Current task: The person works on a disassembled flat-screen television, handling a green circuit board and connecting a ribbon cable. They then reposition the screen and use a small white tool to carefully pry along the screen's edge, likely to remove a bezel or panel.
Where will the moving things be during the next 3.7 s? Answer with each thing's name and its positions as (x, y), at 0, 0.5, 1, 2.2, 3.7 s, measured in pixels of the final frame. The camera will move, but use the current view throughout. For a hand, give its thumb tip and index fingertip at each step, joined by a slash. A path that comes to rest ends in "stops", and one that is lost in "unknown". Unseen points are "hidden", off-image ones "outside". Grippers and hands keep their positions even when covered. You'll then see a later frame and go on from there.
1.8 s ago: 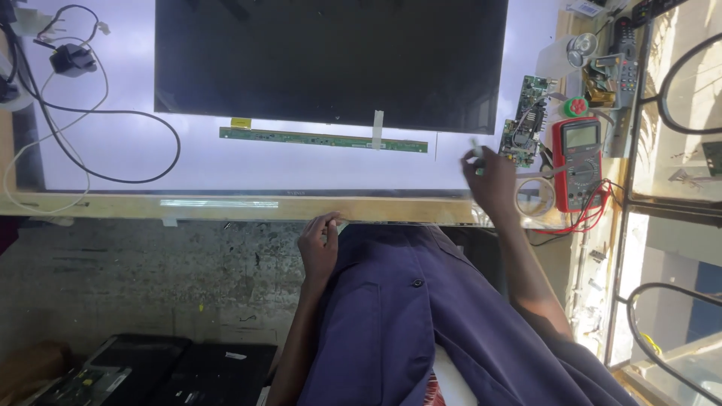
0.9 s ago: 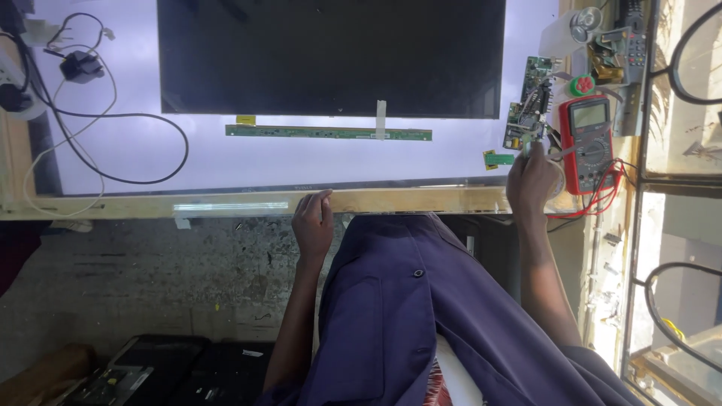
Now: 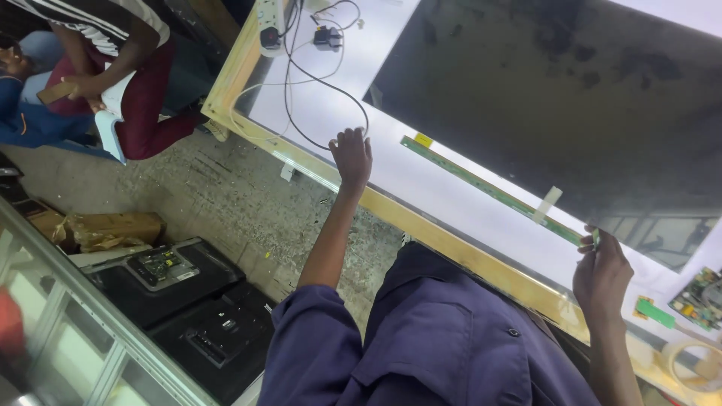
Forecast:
black flat-screen TV panel: (564, 107) (564, 107) (527, 115) (485, 123) (449, 169)
long green circuit board with yellow ribbon tab: (496, 193) (496, 193) (481, 185) (450, 196) (408, 237)
slim white and green tool: (594, 245) (533, 213) (578, 222) (542, 238) (494, 317)
looped black power cable: (327, 107) (266, 115) (272, 112) stops
left hand: (367, 137)/(362, 132) (260, 172)/(261, 162) (406, 126)/(415, 101) (381, 146)/(385, 119) (345, 187)/(349, 161)
right hand: (601, 259)/(585, 231) (537, 219)/(530, 208) (578, 234)/(586, 211) (548, 249)/(553, 221) (500, 296)/(504, 268)

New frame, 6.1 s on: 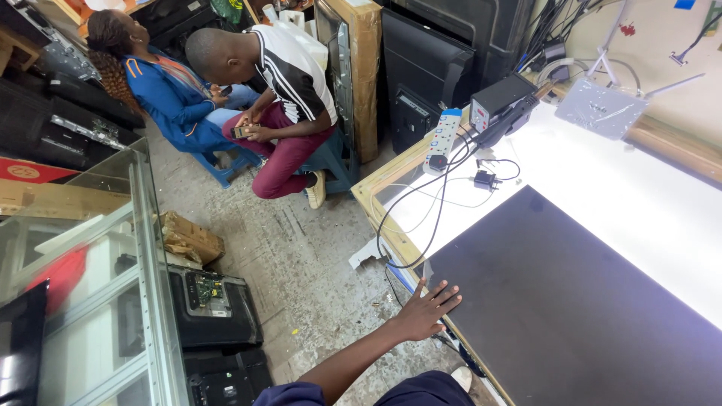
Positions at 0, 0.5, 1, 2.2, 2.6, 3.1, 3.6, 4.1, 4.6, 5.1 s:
black flat-screen TV panel: (575, 316) (575, 316) (703, 380) (558, 317) stops
small white wad: (540, 186) (540, 186) (540, 186) (540, 186) (524, 173) (573, 216) (612, 397) outside outside outside
left hand: (446, 326)/(461, 296) (463, 325)/(468, 298) (517, 377)/(527, 350) (523, 352)/(527, 345) (512, 183)/(518, 184) (562, 216)/(561, 216) (594, 394)/(612, 399) outside outside outside

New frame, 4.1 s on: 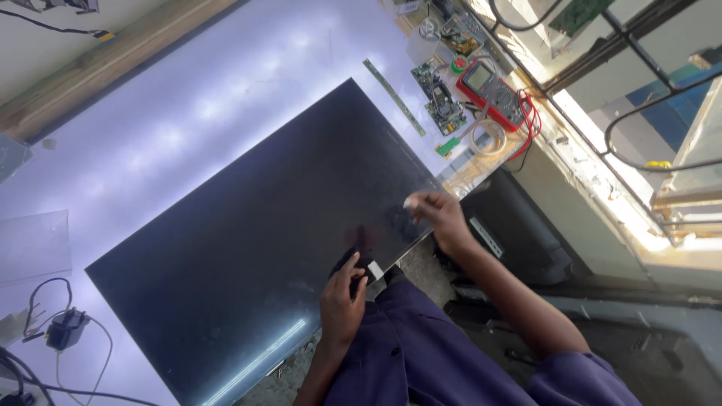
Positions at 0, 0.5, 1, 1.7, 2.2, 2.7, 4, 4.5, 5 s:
small white wad: (408, 203) (429, 21) (429, 27) (428, 29) (446, 173) (461, 292) (417, 243) (416, 244) (411, 249)
left hand: (365, 280)/(356, 255) (360, 293)/(353, 280) (367, 289)/(361, 276) (366, 292)/(363, 280) (376, 257)/(376, 247) (405, 219)/(412, 207) (407, 222)/(411, 217) stops
right hand: (409, 201)/(407, 203) (430, 20)/(431, 19) (427, 27)/(431, 19) (426, 29)/(427, 22) (451, 40)/(451, 41) (475, 299)/(477, 302) (408, 256)/(408, 260) stops

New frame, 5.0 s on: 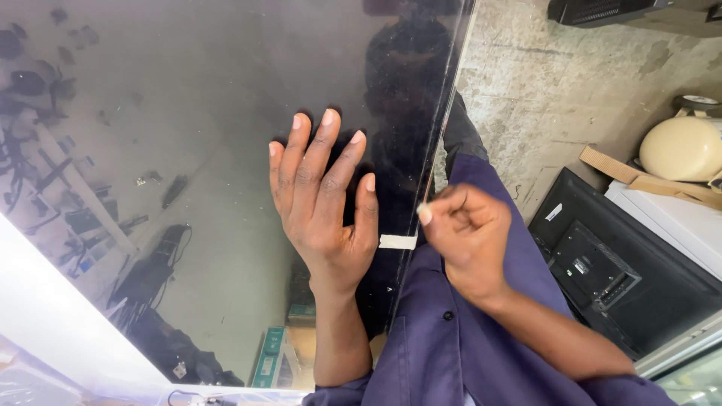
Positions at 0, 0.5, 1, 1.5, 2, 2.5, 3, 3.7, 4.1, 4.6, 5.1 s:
small white wad: (421, 209) (548, 248) (474, 199) (427, 206) (425, 205) (420, 214) (424, 195) (421, 199) (426, 184) (429, 204) (430, 203)
right hand: (422, 199)/(433, 211) (558, 247)/(568, 244) (479, 191)/(486, 194) (428, 208)/(433, 214) (426, 209)/(427, 211) (419, 206)/(430, 215) (424, 192)/(436, 204) (422, 201)/(427, 210) (424, 191)/(431, 199) (428, 204)/(433, 213) (431, 207)/(430, 211)

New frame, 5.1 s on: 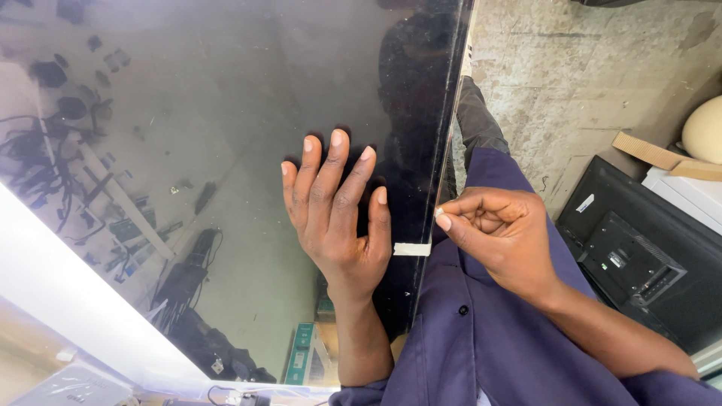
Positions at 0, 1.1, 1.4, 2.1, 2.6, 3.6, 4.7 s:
small white wad: (439, 212) (433, 210) (432, 206) (434, 206) (437, 183) (433, 212) (432, 217)
right hand: (439, 215)/(439, 219) (434, 209)/(440, 219) (434, 208)/(439, 217) (435, 202)/(441, 213) (437, 190)/(443, 205) (436, 209)/(439, 220) (436, 210)/(439, 223)

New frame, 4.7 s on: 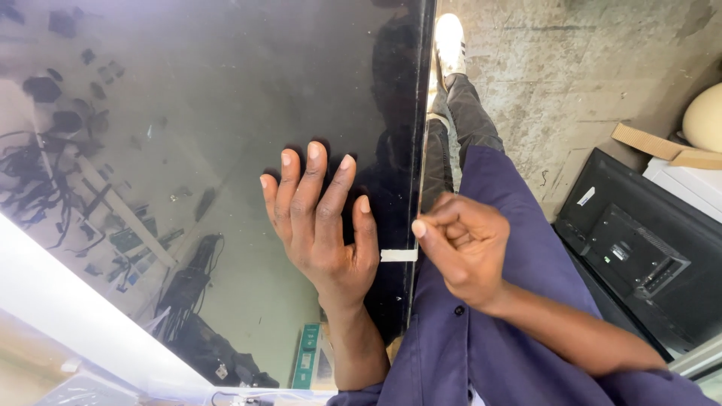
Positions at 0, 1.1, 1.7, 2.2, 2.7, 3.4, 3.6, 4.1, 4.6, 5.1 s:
small white wad: (415, 223) (415, 230) (418, 215) (414, 236) (417, 220) (420, 200) (423, 227) (423, 211) (426, 184) (420, 210)
right hand: (418, 216)/(422, 229) (417, 219)/(427, 238) (418, 216)/(424, 231) (417, 226)/(427, 242) (420, 213)/(427, 229) (422, 207)/(428, 227) (423, 218)/(431, 238) (424, 204)/(430, 222) (427, 191)/(434, 211) (423, 211)/(427, 228)

